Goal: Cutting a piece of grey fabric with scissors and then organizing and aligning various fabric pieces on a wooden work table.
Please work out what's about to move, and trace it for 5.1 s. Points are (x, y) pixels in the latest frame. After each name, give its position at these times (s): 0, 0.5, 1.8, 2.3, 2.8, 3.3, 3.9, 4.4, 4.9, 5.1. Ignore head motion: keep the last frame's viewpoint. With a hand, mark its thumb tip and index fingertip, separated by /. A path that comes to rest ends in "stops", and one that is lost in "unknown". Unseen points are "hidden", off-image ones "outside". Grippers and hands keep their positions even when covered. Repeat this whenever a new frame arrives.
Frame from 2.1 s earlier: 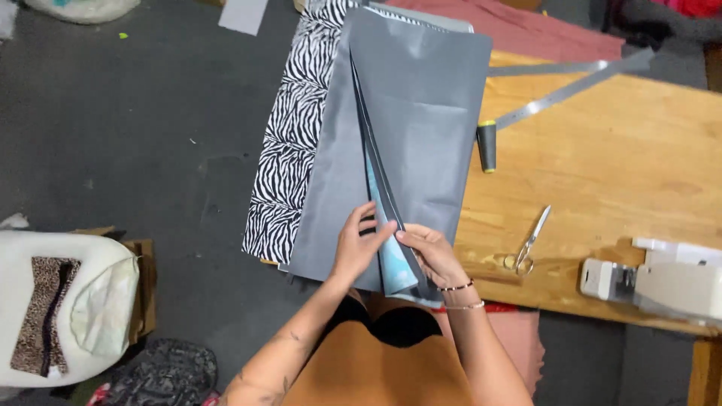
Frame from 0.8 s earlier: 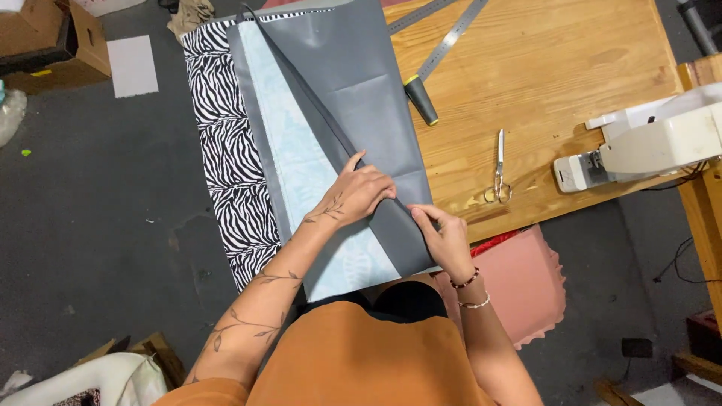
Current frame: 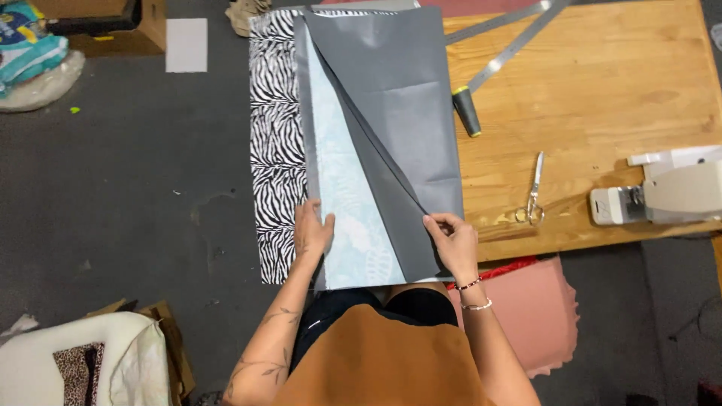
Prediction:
left hand: (332, 215)/(320, 201) (338, 225)/(334, 222) (317, 225)/(303, 211) (326, 221)/(320, 218) (396, 212)/(391, 198) (397, 219)/(383, 202) (327, 217)/(309, 204) (392, 221)/(390, 207) (395, 230)/(398, 217) (395, 231)/(400, 221)
right hand: (424, 219)/(426, 219) (386, 238)/(385, 231) (418, 228)/(419, 226) (383, 235)/(385, 231) (404, 211)/(397, 231) (407, 230)/(399, 233) (393, 228)/(393, 222) (401, 219)/(393, 214) (403, 222)/(399, 217) (405, 222)/(401, 217)

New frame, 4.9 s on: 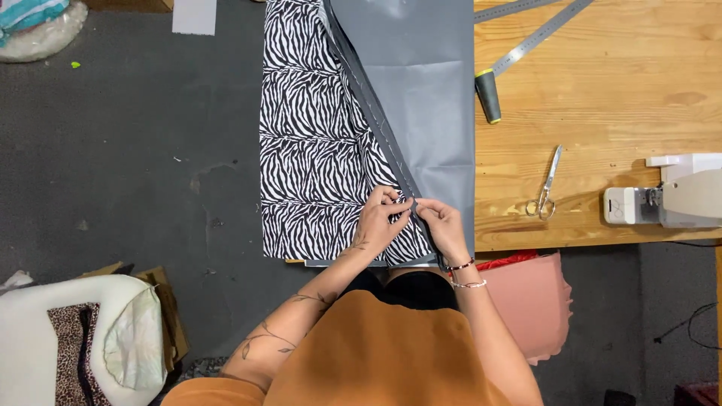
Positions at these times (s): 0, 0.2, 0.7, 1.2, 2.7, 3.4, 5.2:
stack of grey and patterned fabric sheets: (411, 124) (411, 124) (413, 125) (404, 125) (387, 131) (320, 116) (365, 132)
left hand: (407, 214)/(412, 201) (408, 215)/(413, 205) (410, 221)/(415, 215) (361, 185)/(360, 182) (324, 198)/(317, 193) (318, 196)/(312, 190) unknown
right hand: (416, 206)/(413, 201) (419, 207)/(415, 201) (421, 208)/(415, 202) (410, 212)/(402, 201) (447, 211)/(477, 197) (384, 241)/(375, 213) (444, 358)/(435, 362)

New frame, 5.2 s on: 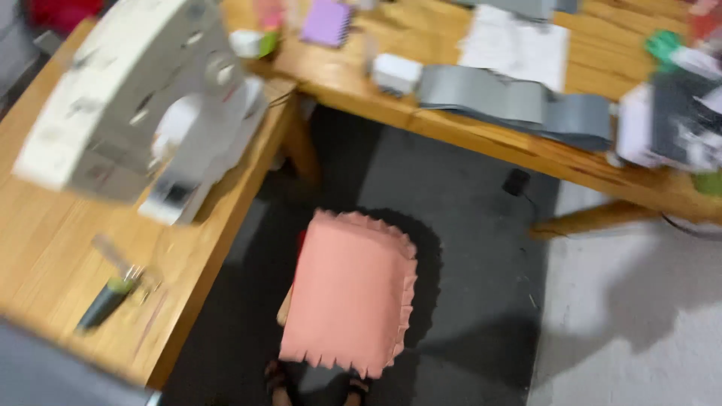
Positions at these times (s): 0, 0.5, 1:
dark grey thread cone with yellow core: (104, 304) (148, 291) outside
stool with pink cushion: (350, 293) (345, 288) (324, 277)
right hand: (351, 387)/(357, 396) (339, 340)/(342, 345) (300, 306)/(301, 309)

